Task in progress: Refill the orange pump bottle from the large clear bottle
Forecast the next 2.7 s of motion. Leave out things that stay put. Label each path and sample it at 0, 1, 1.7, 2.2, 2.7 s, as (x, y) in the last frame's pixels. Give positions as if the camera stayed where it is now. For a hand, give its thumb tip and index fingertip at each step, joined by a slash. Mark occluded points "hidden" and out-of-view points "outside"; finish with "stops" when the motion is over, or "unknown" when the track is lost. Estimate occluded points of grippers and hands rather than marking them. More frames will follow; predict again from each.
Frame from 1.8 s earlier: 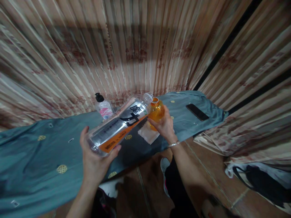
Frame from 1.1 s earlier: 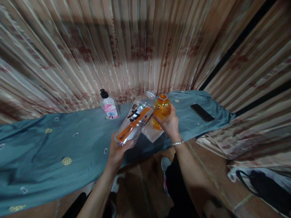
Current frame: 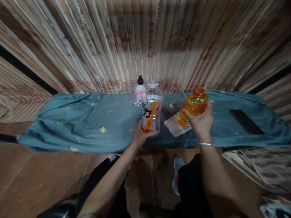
large clear plastic bottle: (152, 110) (129, 113) stops
orange translucent bottle: (193, 108) (186, 109) stops
left hand: (158, 132)/(148, 122) (137, 130)/(126, 123) (187, 126)/(176, 106) (185, 115)/(181, 109) (184, 115)/(180, 110)
right hand: (181, 109)/(202, 101) (176, 108)/(195, 101) (184, 110)/(195, 103) (207, 111)/(205, 108) (199, 110)/(201, 107)

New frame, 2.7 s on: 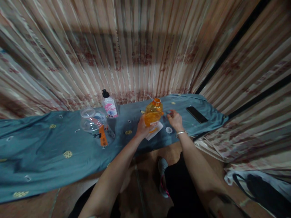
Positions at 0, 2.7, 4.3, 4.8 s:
orange translucent bottle: (154, 113) hidden (146, 122) (149, 123)
orange pump head with tube: (170, 114) (160, 90) (149, 102) (150, 102)
right hand: (165, 112)/(167, 110) (161, 94)/(158, 96) (140, 110)/(140, 104) (139, 110)/(140, 105)

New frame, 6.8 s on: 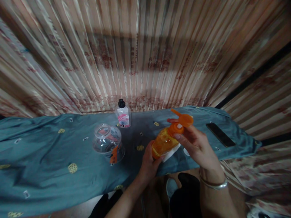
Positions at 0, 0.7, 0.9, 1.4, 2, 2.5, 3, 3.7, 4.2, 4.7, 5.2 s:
right hand: (172, 134)/(167, 122) (170, 138)/(166, 124) (169, 135)/(168, 126) (166, 138)/(169, 126) (171, 137)/(168, 125) (170, 136)/(169, 126) (168, 136)/(170, 122) (168, 140)/(167, 123) (170, 140)/(168, 123) (168, 137)/(167, 123) (166, 136)/(166, 124)

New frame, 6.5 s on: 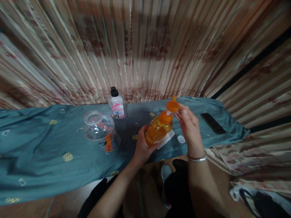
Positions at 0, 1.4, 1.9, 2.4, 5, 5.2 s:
orange translucent bottle: (158, 129) (142, 122) (151, 124) (151, 122) (146, 117) (149, 119)
orange pump head with tube: (171, 108) (145, 97) (158, 101) (158, 98) (150, 96) (160, 95)
white paper tissue: (166, 139) (156, 131) (166, 117) (164, 120) (160, 115) (163, 115)
left hand: (160, 144)/(147, 127) (149, 133)/(138, 125) (157, 136)/(146, 127) (156, 140)/(146, 124) (146, 126)/(143, 120) (151, 128)/(146, 120)
right hand: (175, 113)/(171, 105) (160, 134)/(158, 128) (162, 116)/(159, 109) (166, 118)/(160, 108) (147, 136)/(153, 116) (152, 135)/(154, 117)

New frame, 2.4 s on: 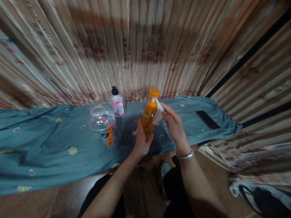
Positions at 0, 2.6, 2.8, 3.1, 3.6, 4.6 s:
orange pump head with tube: (154, 96) (147, 95) (156, 94) (154, 94) (153, 96) (152, 96)
white paper tissue: (159, 113) (155, 110) (158, 109) (159, 108) (160, 124) (161, 118)
left hand: (154, 135)/(144, 120) (145, 122)/(142, 117) (149, 124)/(144, 117) (152, 127)/(145, 117) (152, 129)/(144, 118) (144, 130)/(139, 123)
right hand: (161, 111)/(156, 104) (145, 129)/(149, 110) (149, 128)/(150, 111) (155, 122)/(158, 107) (159, 119)/(155, 119) (160, 114)/(153, 111)

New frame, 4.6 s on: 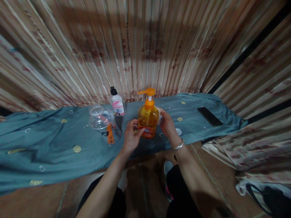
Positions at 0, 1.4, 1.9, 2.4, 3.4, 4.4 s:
orange translucent bottle: (148, 120) (148, 120) (151, 118) (146, 120) (145, 122) (129, 116)
orange pump head with tube: (150, 95) (146, 98) (155, 97) (148, 91) (145, 101) (119, 85)
white paper tissue: (160, 116) (157, 113) (161, 122) (158, 123) hidden (144, 148)
left hand: (143, 128)/(138, 122) (153, 132)/(144, 118) (154, 130)/(146, 116) (138, 124)/(135, 118) (155, 135)/(140, 119) (141, 129)/(130, 118)
right hand: (158, 112)/(152, 110) (156, 111)/(149, 105) (157, 113)/(151, 115) (157, 116)/(152, 111) (147, 118)/(144, 123) (144, 136)/(142, 142)

